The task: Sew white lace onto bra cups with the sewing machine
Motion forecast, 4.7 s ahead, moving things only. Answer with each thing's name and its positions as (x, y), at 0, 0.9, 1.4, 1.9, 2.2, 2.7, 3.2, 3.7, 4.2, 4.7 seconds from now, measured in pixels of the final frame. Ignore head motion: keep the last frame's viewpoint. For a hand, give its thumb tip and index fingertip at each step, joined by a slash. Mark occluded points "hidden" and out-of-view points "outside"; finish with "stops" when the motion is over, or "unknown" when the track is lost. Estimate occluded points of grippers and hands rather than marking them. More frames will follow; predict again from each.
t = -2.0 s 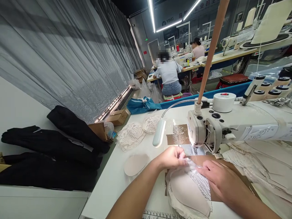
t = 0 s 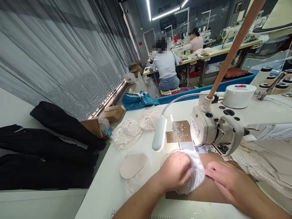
beige bra cup with white lace: (188, 172) (185, 165) (185, 165) (187, 165) (184, 155) (181, 146) (178, 142) (179, 142) (189, 172) (188, 169)
left hand: (191, 170)/(191, 170) (198, 179)/(204, 175) (197, 179)/(203, 167) (194, 177)/(200, 162) (191, 166)/(197, 154) (191, 164)/(199, 158) (188, 156)/(195, 151) (186, 155)/(191, 148) (196, 166)/(189, 165) (195, 166)/(198, 156)
right hand: (216, 176)/(204, 176) (220, 179)/(210, 180) (218, 179)/(206, 180) (218, 178)/(207, 179) (215, 169)/(203, 168) (215, 166)/(198, 157) (216, 166)/(198, 156) (215, 164)/(199, 155) (215, 166)/(198, 156) (212, 167)/(196, 156)

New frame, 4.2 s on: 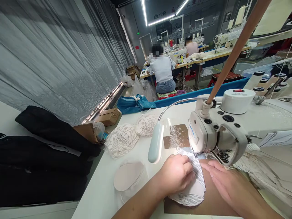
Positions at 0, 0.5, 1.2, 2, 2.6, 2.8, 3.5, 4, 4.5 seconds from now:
beige bra cup with white lace: (189, 181) (188, 178) (186, 163) (182, 158) (182, 156) stops
left hand: (196, 175)/(189, 174) (195, 174)/(198, 163) (196, 174)/(199, 164) (196, 175)/(196, 164) (199, 180)/(199, 172) (198, 180)/(200, 170) (198, 177)/(199, 164) (197, 173)/(197, 161) (196, 170)/(193, 169)

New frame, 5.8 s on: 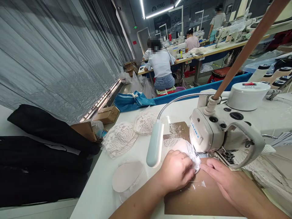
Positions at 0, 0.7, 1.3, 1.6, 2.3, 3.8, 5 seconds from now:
beige bra cup with white lace: (182, 153) (182, 152) (181, 151) (180, 150) (179, 148) (167, 142) (164, 147)
beige bra cup with white lace: (126, 176) (126, 176) (126, 176) (126, 176) (126, 176) (126, 176) (199, 194)
left hand: (194, 171)/(191, 168) (196, 166)/(195, 166) (200, 173)/(197, 168) (198, 171)/(197, 164) (197, 169)/(196, 161) (172, 148)/(172, 139) (192, 180)/(186, 173)
right hand: (220, 173)/(200, 166) (220, 175)/(200, 167) (217, 172)/(198, 162) (219, 171)/(199, 160) (217, 171)/(199, 162) (216, 170)/(200, 164) (209, 187)/(216, 195)

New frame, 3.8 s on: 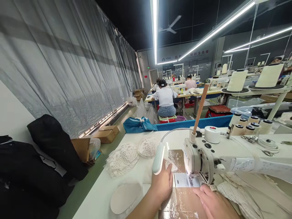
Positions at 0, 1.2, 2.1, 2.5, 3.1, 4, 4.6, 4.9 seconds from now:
beige bra cup with white lace: (125, 197) outside outside outside outside (183, 208) stops
left hand: (171, 173)/(171, 164) (186, 207)/(181, 198) (186, 197)/(191, 192) (191, 193)/(182, 186) (190, 195)/(193, 198) (188, 200)/(192, 190) (195, 215)/(194, 198) (193, 213)/(194, 195)
right hand: (208, 200)/(195, 194) (201, 215)/outside (202, 209)/outside (205, 208)/(201, 216) (206, 202)/(198, 202) (205, 196)/(196, 189) (208, 204)/(193, 193) (209, 204)/(192, 193)

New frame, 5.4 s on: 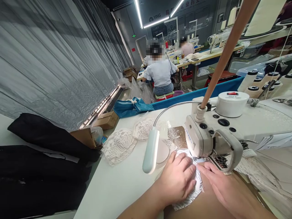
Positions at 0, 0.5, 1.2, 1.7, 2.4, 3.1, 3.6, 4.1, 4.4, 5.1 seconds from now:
beige bra cup with white lace: (186, 180) (185, 176) (183, 168) (182, 163) (181, 162) (181, 162) (180, 159) stops
left hand: (197, 182)/(197, 168) (193, 177)/(197, 165) (192, 170)/(194, 162) (195, 179)/(194, 166) (190, 173)/(187, 177) (194, 185)/(198, 172) (195, 181)/(197, 168) (192, 181)/(196, 171) (192, 183)/(198, 174) (190, 183)/(198, 177)
right hand: (214, 177)/(195, 165) (215, 174)/(197, 165) (212, 175)/(196, 166) (212, 175)/(196, 163) (211, 179)/(195, 170) (212, 181)/(197, 177) (212, 178)/(196, 170) (214, 182)/(198, 176) (216, 184)/(198, 178) (217, 184)/(198, 177)

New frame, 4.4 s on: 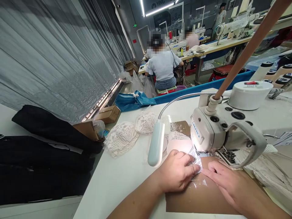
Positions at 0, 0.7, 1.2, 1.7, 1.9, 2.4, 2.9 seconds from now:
beige bra cup with white lace: (182, 152) (182, 152) (181, 151) (179, 147) (178, 145) (178, 148) (189, 172)
left hand: (195, 176)/(201, 167) (192, 176)/(201, 170) (194, 172)/(200, 161) (192, 166)/(198, 159) (190, 164)/(198, 155) (191, 164)/(191, 155) (201, 179)/(201, 171)
right hand: (219, 178)/(201, 171) (220, 178)/(200, 171) (222, 181)/(200, 171) (222, 171)/(200, 159) (222, 172)/(199, 159) (217, 171)/(200, 163) (217, 177)/(209, 177)

